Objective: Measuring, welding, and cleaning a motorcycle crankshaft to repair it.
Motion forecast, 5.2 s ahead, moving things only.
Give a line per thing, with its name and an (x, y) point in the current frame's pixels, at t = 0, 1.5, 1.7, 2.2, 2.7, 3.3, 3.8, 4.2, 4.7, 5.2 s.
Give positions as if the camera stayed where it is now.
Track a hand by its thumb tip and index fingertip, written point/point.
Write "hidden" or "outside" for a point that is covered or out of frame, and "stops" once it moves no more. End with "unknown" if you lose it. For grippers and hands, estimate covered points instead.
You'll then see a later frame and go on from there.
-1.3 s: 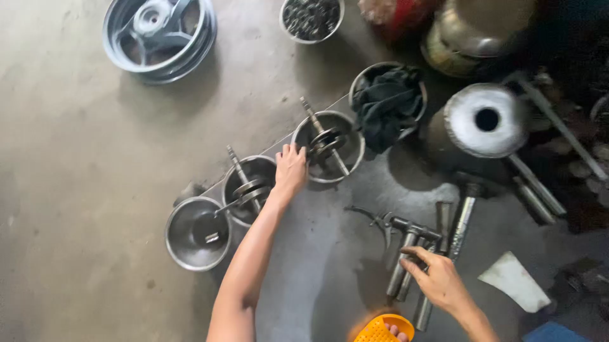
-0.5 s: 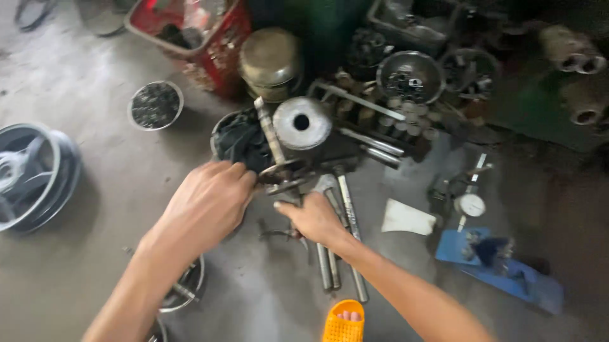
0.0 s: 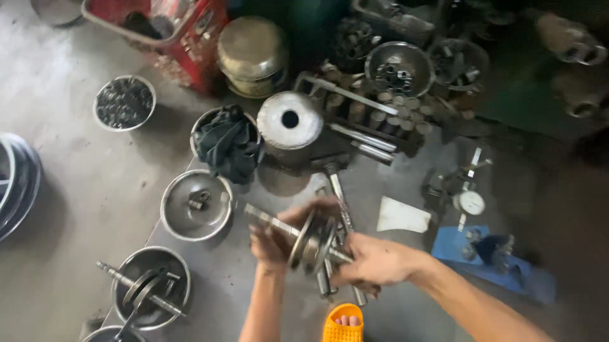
steel crankshaft with connecting rod: (312, 242) (185, 229) (186, 226) (210, 257) (227, 221) (208, 234) (211, 245) (181, 269) (166, 290) (267, 219)
dark cloth rag: (227, 143) (258, 176) (206, 216) (278, 238) (256, 273) (261, 215) (243, 258) (296, 276) (207, 139) (225, 143)
left hand: (253, 225)/(304, 201) (140, 238)/(164, 208) (148, 240)/(157, 220) (174, 248)/(191, 239) (176, 243)/(197, 216) (182, 246)/(190, 224) (183, 250)/(193, 234) (141, 278)/(163, 257) (118, 316)/(140, 276) (239, 239)/(261, 212)
right hand: (336, 281)/(344, 281) (263, 195)/(253, 194) (180, 258)/(195, 243) (223, 197)/(225, 213) (252, 219)/(245, 221) (214, 265)/(218, 241) (228, 288)/(223, 258) (285, 277)/(278, 268) (213, 156)/(205, 130) (277, 262)/(278, 254)

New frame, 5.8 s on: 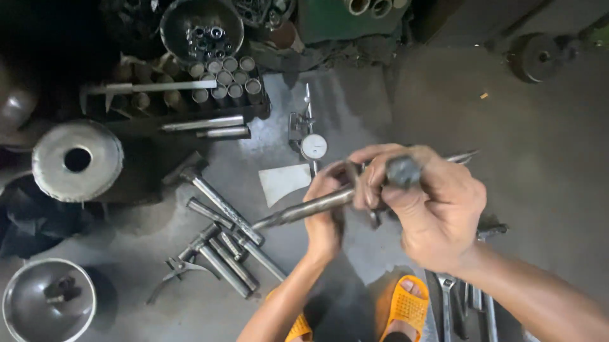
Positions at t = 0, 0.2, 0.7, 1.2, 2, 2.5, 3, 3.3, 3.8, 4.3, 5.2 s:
steel crankshaft with connecting rod: (362, 193) (385, 182) (365, 184) (357, 181) (358, 190) (358, 191) (357, 185) (357, 184) (358, 185) (361, 192) (366, 195)
left hand: (327, 177)/(340, 172) (351, 200)/(346, 194) (328, 198)/(327, 200) (322, 192)/(322, 195) (345, 206)/(329, 185) (332, 206)/(321, 191) (286, 202)/(281, 191) (285, 200)/(283, 192) (280, 192)/(283, 195) (270, 215)/(275, 214) (296, 151)/(286, 116)
right hand: (392, 176)/(374, 183) (412, 155)/(392, 163) (383, 160)/(370, 168) (367, 160)/(359, 168) (396, 182)/(391, 186) (398, 181)/(393, 186) (398, 181)/(395, 183) (398, 180)/(395, 184) (400, 190)/(396, 180) (400, 196)/(394, 172) (412, 183)/(401, 173)

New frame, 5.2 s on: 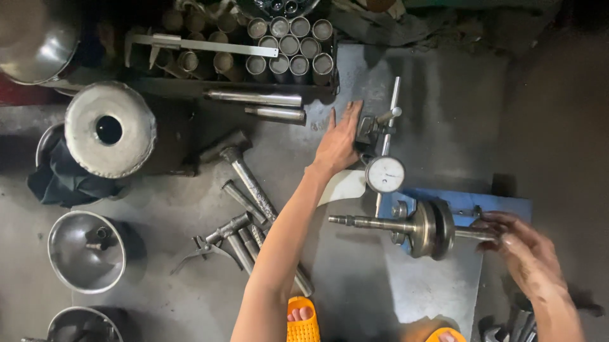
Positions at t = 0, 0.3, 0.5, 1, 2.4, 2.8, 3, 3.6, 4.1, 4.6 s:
dial indicator on magnetic stand: (384, 174) (366, 171) (346, 171) (343, 176) stops
left hand: (357, 148)/(357, 104) (344, 149)/(346, 103) (329, 146)/(333, 103) (335, 156)/(329, 108) (332, 155)/(330, 107) (331, 153)/(328, 108) (332, 153)/(329, 108) stops
right hand: (502, 237)/(489, 216) (516, 240)/(494, 223) (510, 236)/(496, 234) (495, 240)/(489, 245) (499, 241)/(486, 230) (491, 249)/(487, 230) (498, 239)/(484, 225) (491, 252)/(492, 225) (494, 240)/(485, 241) (506, 237)/(487, 227)

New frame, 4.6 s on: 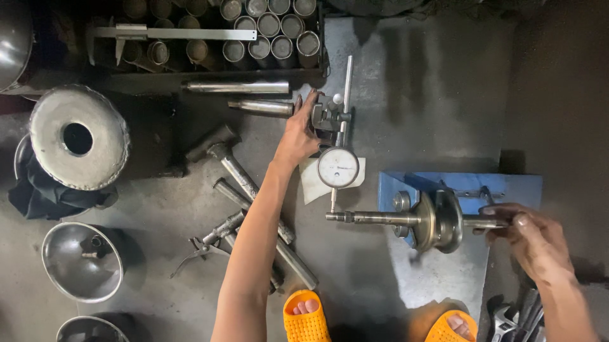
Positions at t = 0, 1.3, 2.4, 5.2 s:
steel crankshaft with connecting rod: (438, 220) (430, 213) outside outside
dial indicator on magnetic stand: (338, 167) (352, 194) stops
left hand: (327, 137)/(319, 93) (383, 230)/(381, 216) outside outside
right hand: (516, 221)/(496, 211) (487, 224)/(486, 209) outside outside

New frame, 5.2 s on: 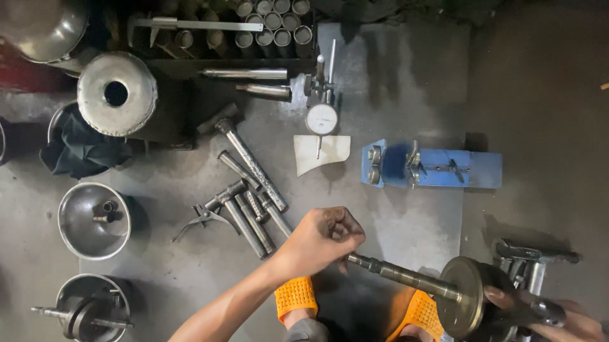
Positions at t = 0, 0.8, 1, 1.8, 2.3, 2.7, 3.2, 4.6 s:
steel crankshaft with connecting rod: (473, 296) (413, 177) (407, 175) (406, 181) (405, 180) (404, 180) (403, 178) outside
left hand: (357, 241)/(359, 242) (367, 186)/(368, 169) (366, 183)/(367, 170) (384, 191)/(371, 160) (386, 188)/(374, 158) (385, 189)/(373, 160) (376, 187)/(364, 160) (550, 190)/(547, 171)
right hand: (518, 320)/(494, 294) (463, 192)/(456, 174) (447, 188)/(443, 173) (460, 180)/(452, 190) (457, 195)/(455, 184) (454, 198)/(455, 178) (459, 184)/(449, 171) outside

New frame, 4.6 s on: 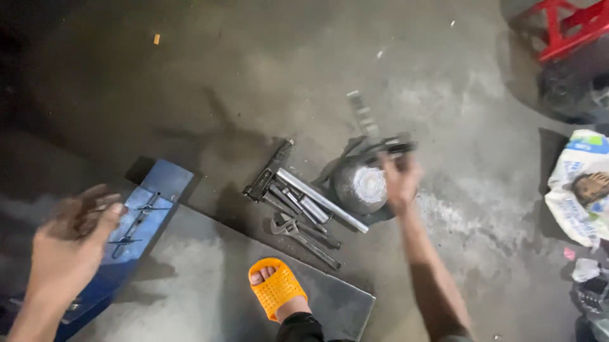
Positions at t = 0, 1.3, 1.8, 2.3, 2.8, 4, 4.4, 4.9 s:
steel crankshaft with connecting rod: (383, 152) outside (54, 318) (85, 295) (90, 292) (94, 293) (86, 299) (97, 292)
left hand: (112, 213)/(102, 199) outside outside outside outside outside outside outside
right hand: (381, 156)/(389, 149) (76, 308)/(47, 302) (79, 287)/(58, 291) (135, 227)/(139, 231) (150, 229)/(146, 225) (147, 230)/(152, 233) (153, 242)/(138, 231) (160, 233)/(157, 229)

